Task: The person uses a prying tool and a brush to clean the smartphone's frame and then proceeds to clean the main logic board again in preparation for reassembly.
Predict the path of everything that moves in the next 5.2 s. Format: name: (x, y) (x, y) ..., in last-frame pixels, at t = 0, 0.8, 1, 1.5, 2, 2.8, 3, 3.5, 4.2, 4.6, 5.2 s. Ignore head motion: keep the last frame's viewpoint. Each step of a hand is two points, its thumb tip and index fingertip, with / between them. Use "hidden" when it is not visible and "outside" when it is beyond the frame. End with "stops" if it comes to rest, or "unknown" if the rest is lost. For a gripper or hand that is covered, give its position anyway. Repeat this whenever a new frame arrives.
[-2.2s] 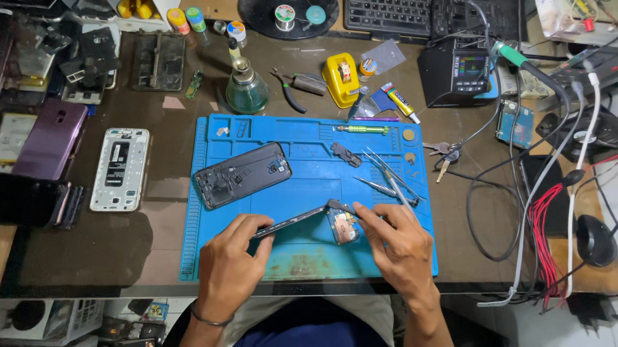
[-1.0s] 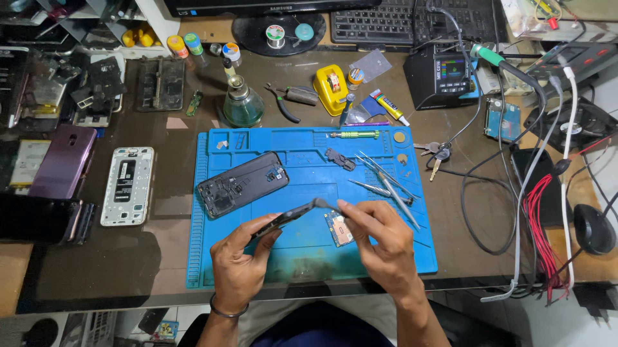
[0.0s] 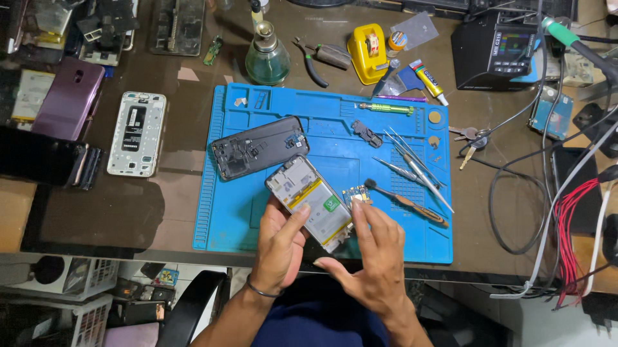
smartphone frame with battery: (311, 203) (289, 234) (269, 215) (264, 207) (258, 207) stops
logic board with copper shield: (356, 198) (356, 198) (356, 198) (357, 207) (356, 213) (346, 207) (347, 207) (350, 208) (346, 210) (339, 203) (337, 196)
left hand: (309, 206)/(305, 180) (284, 261)/(278, 206) (270, 237)/(248, 191) (264, 232)/(244, 184) (325, 232)/(321, 209) (343, 215)/(342, 221) (341, 215)/(344, 210) (344, 217)/(348, 210) (345, 216)/(346, 213) (335, 208)/(325, 220) (335, 200)/(328, 212)
right hand: (316, 261)/(355, 206) (313, 260)/(304, 216) (374, 214)/(383, 207) (359, 229)/(376, 211) (370, 228)/(374, 205) (357, 208)/(358, 210) (353, 205)/(353, 207) (356, 207)/(353, 212) (358, 209)/(358, 210) (360, 211)/(362, 198) (348, 201)/(345, 204)

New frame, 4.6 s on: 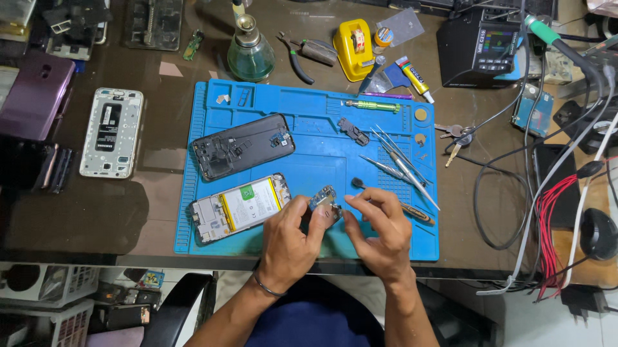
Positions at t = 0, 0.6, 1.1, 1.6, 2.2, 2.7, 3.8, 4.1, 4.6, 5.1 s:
logic board with copper shield: (324, 203) (321, 197) (311, 200) (309, 216) (317, 210) (325, 204) (341, 208) (340, 205) (314, 199) (291, 215)
tiny camera module with orange flex: hidden hidden (339, 197) (301, 166) (263, 135) stops
tiny silver phone component: hidden hidden hidden hidden hidden hidden hidden hidden (354, 197) (319, 174)
left hand: (320, 209)/(311, 221) (320, 200)/(314, 213) (310, 200)/(301, 219) (315, 213)/(308, 227) (317, 213)/(317, 211) (323, 211)/(325, 198) (336, 221)/(339, 202) (334, 216)/(335, 200) (313, 207)/(314, 191) (287, 222)/(285, 217)
right hand: (346, 211)/(347, 199) (334, 202)/(330, 204) (340, 196)/(336, 198) (262, 135)/(266, 137) (341, 201)/(341, 198) (349, 207)/(349, 206) (349, 201)/(347, 200) (347, 203)/(349, 196) (360, 198)/(359, 193) (257, 121)/(260, 126)

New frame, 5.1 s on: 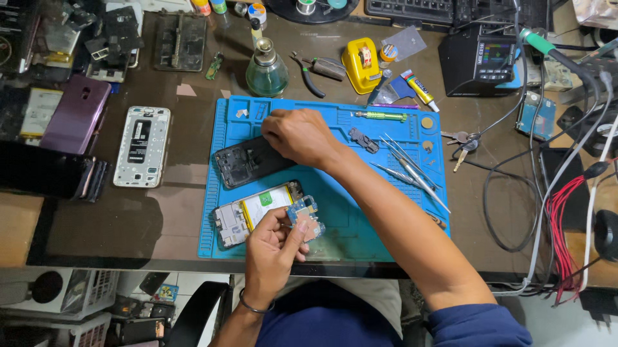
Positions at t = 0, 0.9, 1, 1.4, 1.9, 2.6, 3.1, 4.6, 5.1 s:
brown toothbrush: (406, 195) (403, 195) (408, 200) (422, 209) (414, 204) (411, 202) (394, 184) (401, 204) (413, 199)
logic board with copper shield: (306, 218) (345, 219) (347, 214) (347, 214) (351, 205) (356, 210) (357, 200) (357, 196) (351, 199)
tiny silver phone component: (331, 179) (272, 142) stops
left hand: (303, 225)/(300, 221) (328, 233)/(340, 197) (324, 233)/(340, 193) (345, 235)/(344, 187) (348, 219)/(343, 200) (335, 202)/(366, 209) (337, 221)/(328, 198) (347, 213)/(341, 188) (342, 215)/(333, 192)
right hand: (273, 132)/(275, 137) (398, 205)/(401, 196) (404, 208)/(403, 198) (422, 218)/(419, 210) (415, 213)/(411, 205) (382, 212)/(376, 209) (373, 185)/(386, 201) (411, 212)/(399, 200) (423, 213)/(414, 197)

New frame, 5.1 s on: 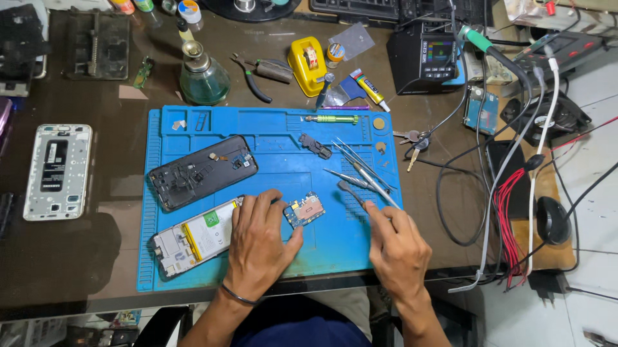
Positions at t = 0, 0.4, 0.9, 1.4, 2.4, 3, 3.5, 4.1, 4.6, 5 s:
brown toothbrush: (367, 206) (356, 216) (356, 216) (345, 163) (348, 138) stops
metal tweezers: (367, 166) (367, 166) (362, 174) (358, 182) (331, 210) (329, 210) (326, 210) (326, 212) (331, 219) (329, 247)
silver craft knife prying tool: (378, 188) (378, 188) (367, 178) (357, 169) (371, 185) stops
left hand: (296, 228)/(285, 205) (299, 236)/(285, 203) (296, 228)/(287, 204) (296, 231)/(298, 203) (314, 227)/(295, 201) (314, 226)/(295, 201) (315, 227)/(297, 202) (318, 229)/(297, 202) (321, 229)/(304, 200) (321, 249)/(312, 254)
right hand: (379, 218)/(368, 204) (370, 178)/(372, 168) (358, 169)/(355, 162) (369, 191)/(365, 179) (345, 211)/(338, 209) (346, 208)/(337, 208) (343, 209)/(334, 211) (338, 210)/(332, 213) (349, 217)/(339, 221) (357, 244)/(336, 243)

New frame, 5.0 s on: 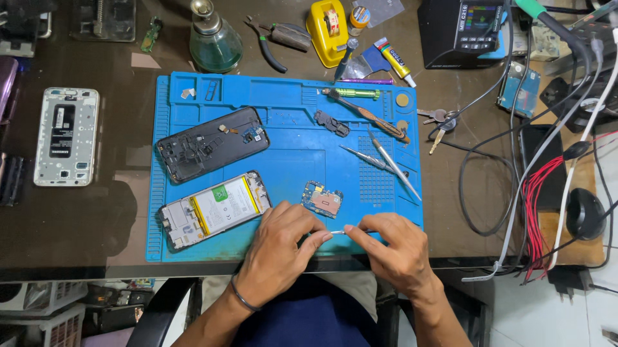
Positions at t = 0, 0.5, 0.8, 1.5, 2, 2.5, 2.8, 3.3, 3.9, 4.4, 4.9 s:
logic board with copper shield: (323, 200) (323, 200) (323, 200) (321, 203) (326, 211) (319, 218) (320, 217) (319, 216) (318, 217) (316, 213) (316, 213)
metal tweezers: (340, 232) (357, 213) (353, 212) (353, 211) (350, 217) (343, 210) (336, 211) (332, 209) (362, 193) (349, 185) (349, 185)
silver craft knife prying tool: (396, 169) (396, 169) (396, 169) (396, 169) (396, 169) (396, 169) (396, 169) (396, 169) (396, 169) (384, 159) (387, 246)
left hand: (331, 233)/(322, 237) (288, 228)/(272, 246) (237, 260)/(226, 262) (312, 233)/(290, 198) (328, 239)/(311, 189) (308, 239)/(313, 189) (309, 239)/(316, 190) (308, 239)/(316, 190) (324, 241)/(315, 186) (321, 237)/(305, 187) (314, 238)/(312, 211)
right hand: (369, 230)/(347, 228) (367, 219)/(363, 204) (338, 216)/(347, 191) (338, 215)/(344, 210) (340, 228)/(350, 220) (352, 216)/(350, 204) (350, 210)/(346, 205) (350, 206)/(341, 205) (368, 180)/(373, 167) (381, 154)/(378, 146) (379, 231)/(361, 222)

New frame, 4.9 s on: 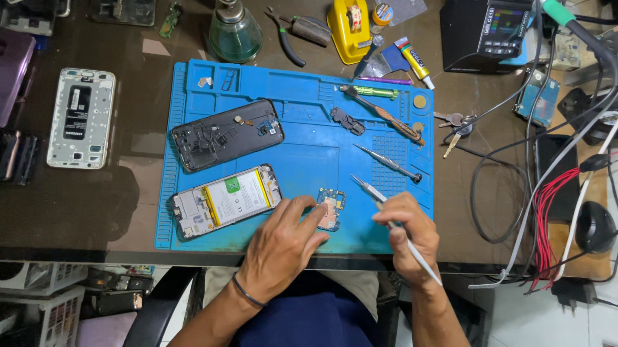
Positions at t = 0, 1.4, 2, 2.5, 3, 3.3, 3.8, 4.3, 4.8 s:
metal tweezers: (375, 194) (375, 194) (375, 194) (375, 194) (375, 194) (375, 194) (374, 191) (352, 204) (348, 204)
silver craft knife prying tool: (409, 247) (385, 224) (387, 222) (390, 226) (428, 184) (414, 158) stops
left hand: (326, 235)/(325, 207) (327, 204)/(327, 192) (325, 203)/(325, 192) (325, 203)/(325, 192) (328, 230)/(327, 185) (323, 238)/(327, 189) (327, 231)/(312, 222) (330, 230)/(311, 221) (332, 228)/(310, 221)
right hand: (396, 232)/(375, 221) (352, 213)/(342, 208) (353, 212)/(344, 208) (357, 214)/(348, 210) (424, 171)/(412, 148) (414, 166)/(392, 155) (365, 196)/(372, 181) (363, 208)/(355, 203) (364, 206)/(349, 202)

